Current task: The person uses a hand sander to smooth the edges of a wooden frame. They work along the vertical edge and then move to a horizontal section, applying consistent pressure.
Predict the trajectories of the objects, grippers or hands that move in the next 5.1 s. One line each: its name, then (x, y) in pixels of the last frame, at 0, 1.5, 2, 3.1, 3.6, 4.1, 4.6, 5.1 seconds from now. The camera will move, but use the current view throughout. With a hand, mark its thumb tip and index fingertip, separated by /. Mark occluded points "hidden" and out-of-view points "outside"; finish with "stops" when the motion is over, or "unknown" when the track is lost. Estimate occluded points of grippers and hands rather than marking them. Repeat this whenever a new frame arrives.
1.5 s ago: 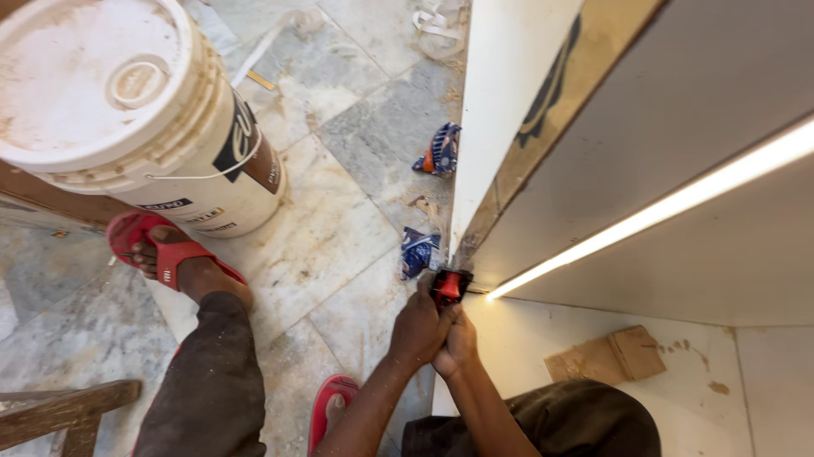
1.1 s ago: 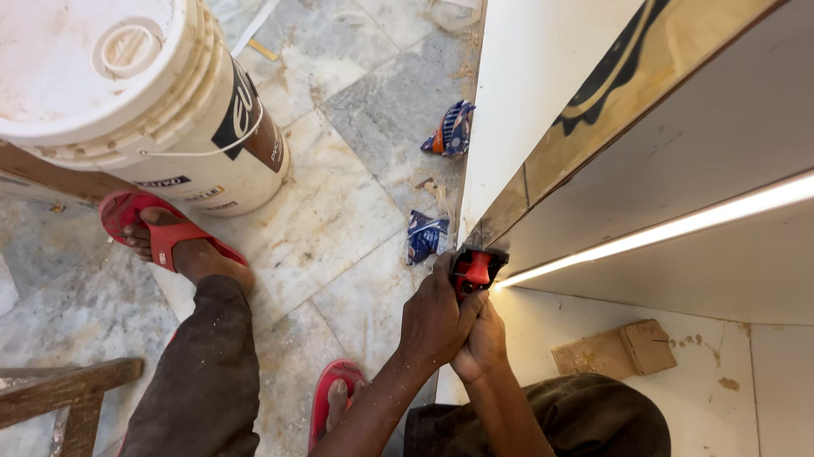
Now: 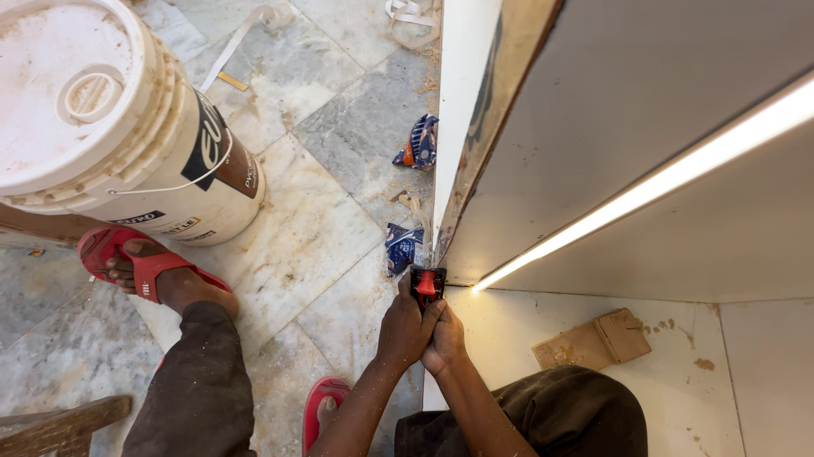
black and red hand plane: (426, 286) (443, 272) (439, 281) (440, 279) (441, 277) (452, 258) (433, 237) (431, 313)
left hand: (442, 303)/(409, 274) (457, 298)/(416, 252) (446, 308)/(414, 271) (447, 306)/(412, 268) (452, 302)/(418, 264) (477, 294)/(421, 248) (466, 327)/(367, 214) (451, 353)/(407, 303)
right hand: (440, 298)/(419, 291) (460, 291)/(428, 272) (450, 298)/(421, 282) (449, 295)/(422, 282) (452, 292)/(424, 280) (474, 271)/(434, 255) (478, 297)/(396, 262) (455, 365)/(455, 365)

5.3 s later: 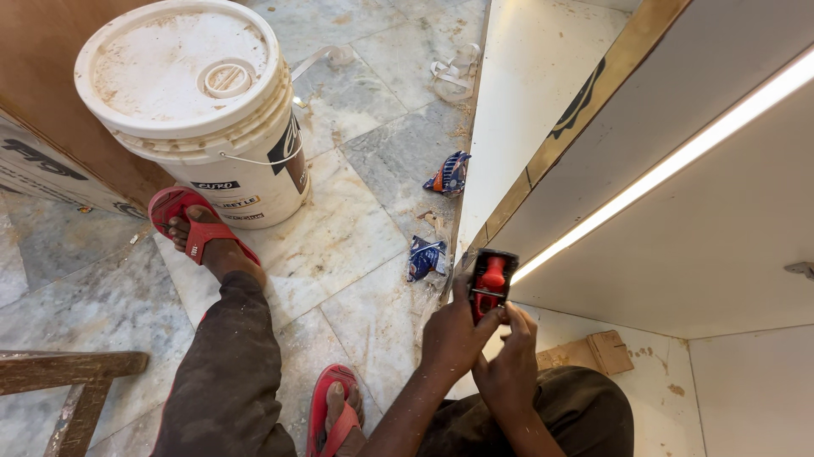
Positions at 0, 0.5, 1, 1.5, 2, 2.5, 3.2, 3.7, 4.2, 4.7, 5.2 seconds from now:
black and red hand plane: (490, 286) (507, 235) (501, 238) (492, 251) (554, 180) (481, 254) (475, 253) (560, 182) (537, 209) (519, 220) (518, 237)
left hand: (501, 311)/(467, 275) (500, 272)/(470, 214) (491, 253)/(480, 208) (479, 251)/(473, 219) (525, 193)/(521, 121) (471, 252)/(468, 215) (472, 253)/(464, 207) (527, 204)/(517, 134) (508, 226)/(499, 172) (504, 225)/(493, 170) (507, 240)/(492, 183)
right hand: (472, 340)/(513, 308) (486, 269)/(504, 248) (483, 260)/(505, 241) (469, 270)/(488, 246) (509, 210)/(546, 180) (457, 269)/(476, 244) (451, 270)/(475, 243) (512, 218)/(550, 192) (497, 247)/(526, 218) (493, 247)/(513, 216) (489, 255)/(511, 225)

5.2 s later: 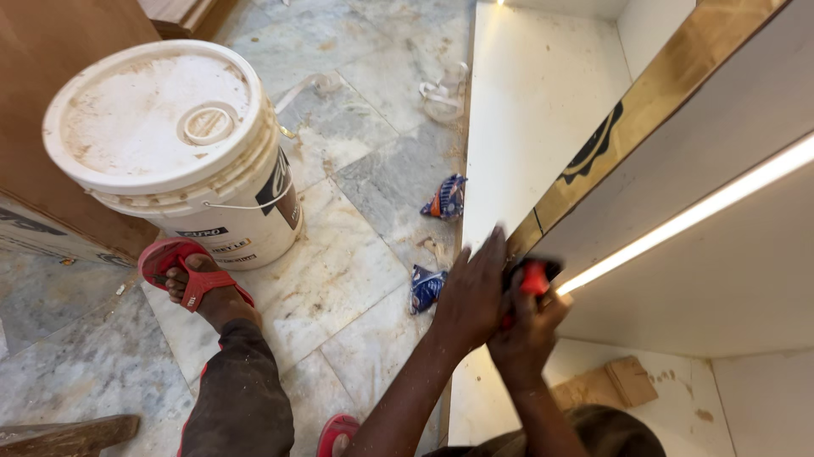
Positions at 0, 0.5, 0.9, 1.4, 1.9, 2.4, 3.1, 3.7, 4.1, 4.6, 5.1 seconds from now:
black and red hand plane: (529, 279) (502, 302) (572, 286) (500, 350) (479, 350) (474, 352) (475, 364) (491, 344) (505, 340) (498, 341) (507, 330)
left hand: (518, 284)/(497, 224) (497, 299)/(477, 246) (526, 328)/(501, 218) (463, 296)/(466, 297) (478, 312)/(464, 293) (464, 296)/(459, 294) (435, 305)/(447, 316) (434, 293)/(453, 308) (497, 336)/(463, 292) (476, 336)/(466, 324) (490, 341)/(482, 325)
right hand: (499, 297)/(521, 267) (479, 311)/(495, 281) (531, 341)/(588, 282) (522, 346)/(480, 351) (506, 343)/(464, 350) (496, 346)/(465, 347) (491, 349)/(460, 361) (477, 365)/(481, 351) (526, 347)/(497, 344) (518, 352)/(488, 349) (540, 343)/(501, 339)

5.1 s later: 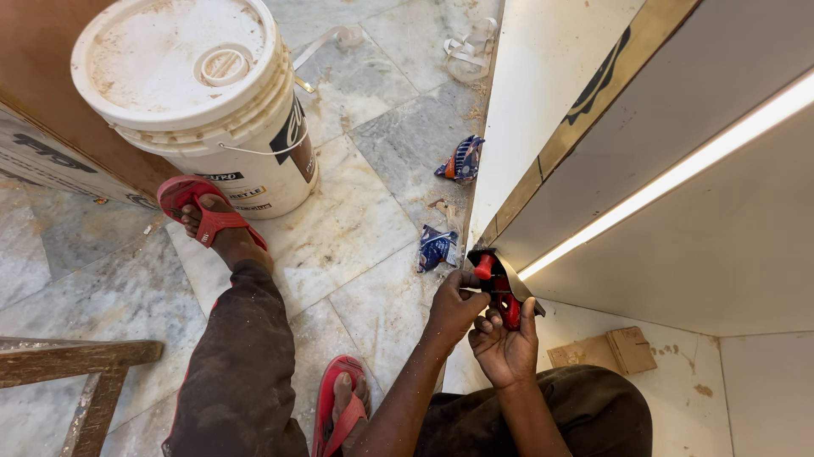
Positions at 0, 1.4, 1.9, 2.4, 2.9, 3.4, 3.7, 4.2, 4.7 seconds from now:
black and red hand plane: (504, 288) (490, 298) (499, 294) (514, 295) (454, 281) (521, 299) (541, 280) (613, 185) (628, 111)
left hand: (486, 297)/(480, 282) (432, 270)/(431, 264) (472, 280)/(462, 271) (481, 278)/(492, 274) (451, 271)/(469, 273) (507, 298)/(524, 295) (515, 291)/(528, 305) (559, 226)/(556, 251) (545, 189)/(559, 212)
right hand: (536, 302)/(497, 296) (502, 307)/(482, 304) (492, 313)/(492, 305) (481, 323)/(536, 277) (509, 325)/(539, 311) (490, 332)/(563, 312) (499, 310)/(600, 289) (556, 196)/(759, 171) (534, 181)/(659, 90)

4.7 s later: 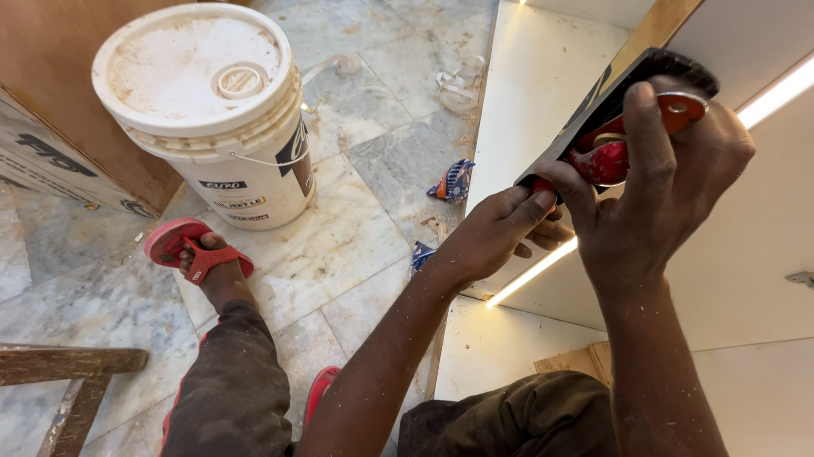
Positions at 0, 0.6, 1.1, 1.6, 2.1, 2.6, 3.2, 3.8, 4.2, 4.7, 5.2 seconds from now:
black and red hand plane: (614, 127) (618, 124) (530, 212) (534, 215) (509, 244) (566, 190) (470, 271) (463, 318) (472, 302) (483, 311) (490, 315)
left hand: (543, 193)/(553, 217) (546, 190)/(562, 214) (491, 248)/(493, 258) (507, 248)/(513, 265) (490, 273)/(483, 270) (520, 244)/(522, 255) (465, 296)/(471, 289) (446, 282)/(468, 301) (486, 326)/(468, 295) (492, 338)/(475, 301) (530, 253)/(498, 232)
right hand: (538, 182)/(641, 106) (550, 168)/(639, 130) (491, 233)/(516, 221) (506, 233)/(524, 227) (486, 259)/(500, 250) (534, 208)/(559, 198) (455, 284)/(466, 276) (491, 315)/(502, 304) (498, 303)/(473, 301) (495, 307)/(472, 307) (499, 308)/(477, 310)

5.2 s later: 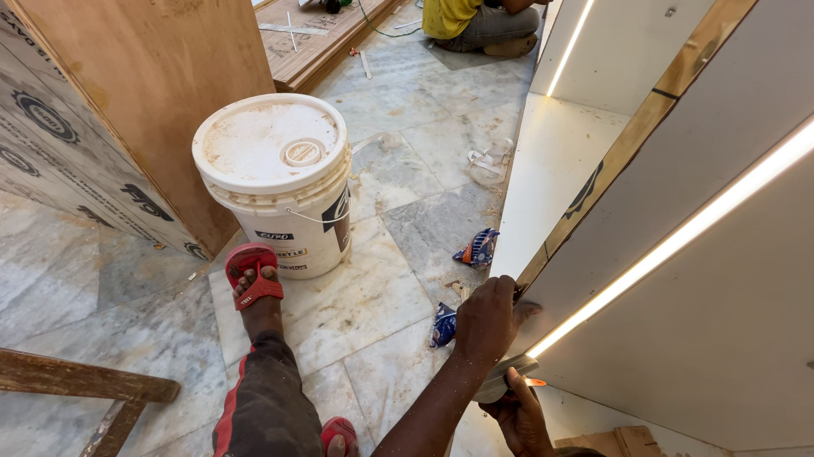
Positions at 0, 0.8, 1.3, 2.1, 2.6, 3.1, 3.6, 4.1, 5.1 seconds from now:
black and red hand plane: (506, 377) (512, 375) (506, 375) (505, 375) (504, 377) (455, 385) (498, 369) (450, 384) (448, 381)
left hand: (542, 314)/(513, 293) (515, 308)/(507, 308) (520, 315)/(501, 302) (510, 308)/(504, 310) (517, 302)/(510, 303) (516, 305)/(507, 307) (520, 312)/(501, 305) (514, 306)/(505, 308) (511, 308)/(504, 311)

